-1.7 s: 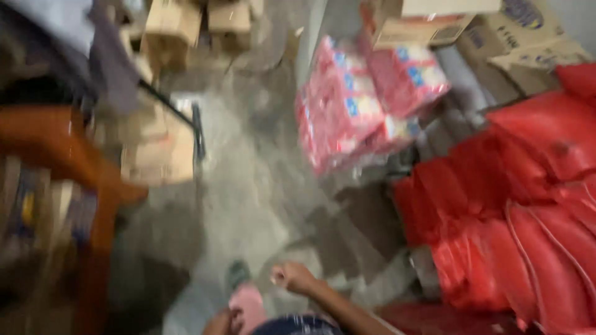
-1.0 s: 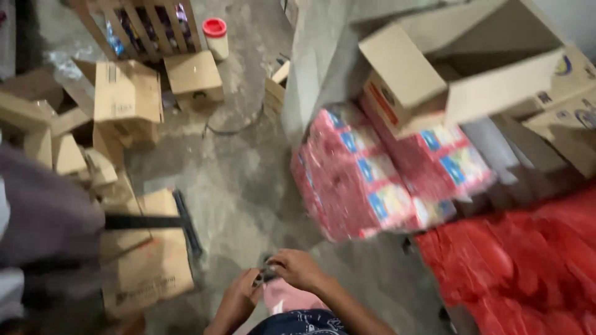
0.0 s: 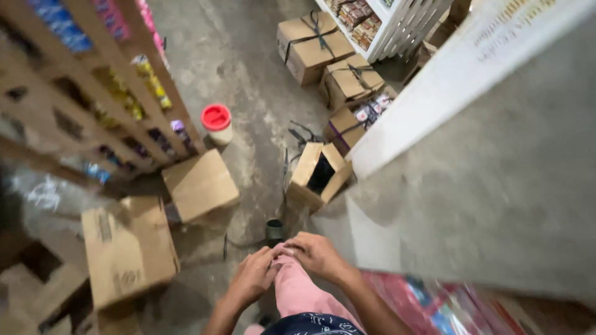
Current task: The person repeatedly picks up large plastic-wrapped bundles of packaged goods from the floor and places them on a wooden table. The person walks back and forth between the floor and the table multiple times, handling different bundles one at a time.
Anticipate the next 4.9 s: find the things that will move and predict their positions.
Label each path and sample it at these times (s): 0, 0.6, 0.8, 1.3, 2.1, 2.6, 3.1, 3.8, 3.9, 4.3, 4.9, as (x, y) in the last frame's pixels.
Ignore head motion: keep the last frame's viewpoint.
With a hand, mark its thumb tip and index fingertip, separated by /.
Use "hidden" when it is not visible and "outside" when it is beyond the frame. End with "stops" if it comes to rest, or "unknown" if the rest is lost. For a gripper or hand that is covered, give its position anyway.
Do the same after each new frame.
left hand: (278, 268)/(279, 255) (270, 130)/(271, 126) (260, 101)/(261, 97) outside outside outside outside outside outside outside outside
right hand: (289, 253)/(286, 246) (266, 79)/(264, 77) (266, 68)/(264, 66) outside outside outside outside outside outside outside outside

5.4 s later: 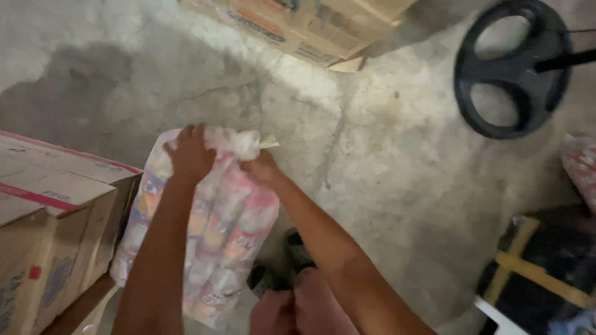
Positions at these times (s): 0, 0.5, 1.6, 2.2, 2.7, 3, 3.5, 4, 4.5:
clear plastic bundle of pink and orange packets: (205, 219) (186, 248) hidden outside outside outside outside outside outside
left hand: (214, 149)/(200, 126) (186, 279)/(185, 241) unknown
right hand: (241, 164)/(242, 161) (218, 261)/(217, 253) unknown

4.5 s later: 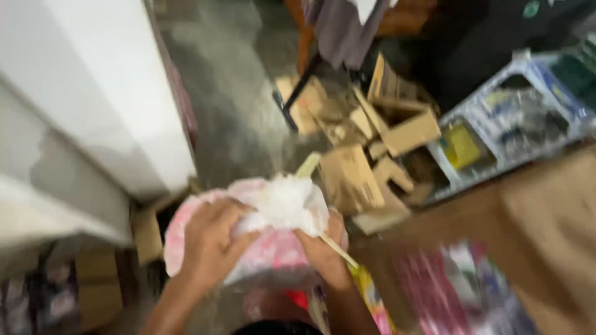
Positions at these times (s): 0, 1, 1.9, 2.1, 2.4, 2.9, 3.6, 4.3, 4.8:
clear plastic bundle of pink and orange packets: (259, 233) outside outside outside outside outside outside outside outside
left hand: (262, 228)/(249, 211) outside outside outside outside outside outside outside outside
right hand: (293, 223)/(301, 212) outside outside outside outside outside outside outside outside

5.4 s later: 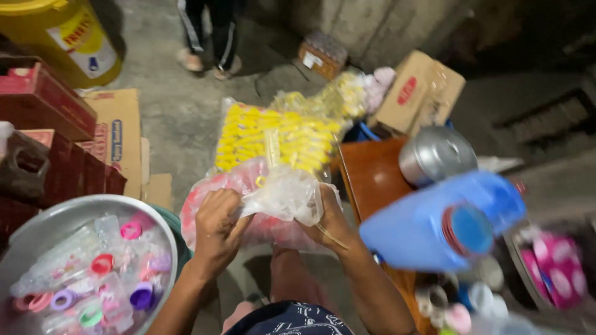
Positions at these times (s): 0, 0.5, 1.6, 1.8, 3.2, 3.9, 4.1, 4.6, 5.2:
clear plastic bundle of pink and orange packets: (259, 207) (239, 67) (233, 10) (250, 13) (272, 157) hidden hidden hidden hidden
left hand: (255, 213)/(240, 209) (230, 95)/(217, 96) (206, 42)/(203, 33) (219, 80)/(217, 75) outside outside outside outside unknown
right hand: (288, 207)/(291, 193) (259, 92)/(252, 80) outside (268, 14)/outside outside outside outside outside outside

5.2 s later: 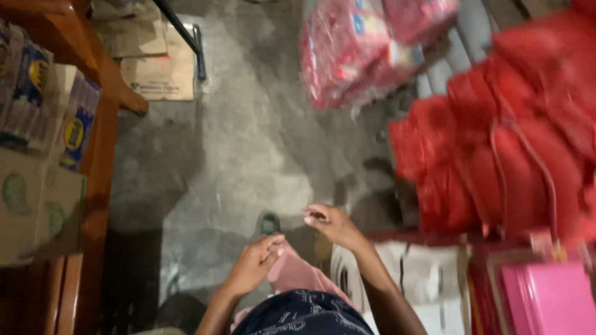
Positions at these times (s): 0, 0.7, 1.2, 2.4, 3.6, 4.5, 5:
left hand: (280, 257)/(281, 241) (264, 88)/(266, 84) outside outside outside outside outside
right hand: (307, 224)/(305, 215) (292, 59)/(291, 57) outside outside outside outside outside

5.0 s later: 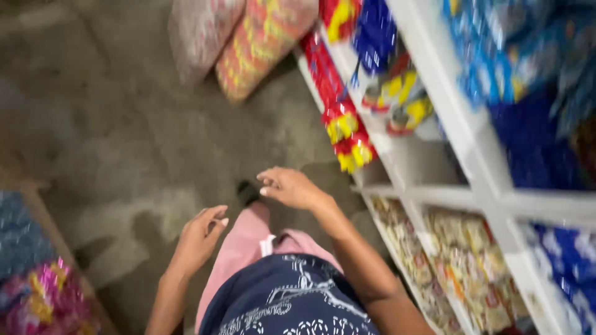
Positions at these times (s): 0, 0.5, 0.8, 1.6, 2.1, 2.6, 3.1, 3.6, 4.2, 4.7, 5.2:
white plastic bundle of pale packets: (201, 33) (201, 33) (201, 33) (181, 37) (153, 89) (137, 125) (156, 299) outside outside outside outside
left hand: (226, 220)/(226, 205) (187, 55)/(183, 39) outside outside (85, 8)/outside (59, 117)/(45, 126) outside outside outside outside outside
right hand: (264, 191)/(260, 173) (232, 35)/(257, 2) (221, 7)/outside (183, 17)/(181, 0) outside (7, 66)/(3, 90) outside outside outside outside outside

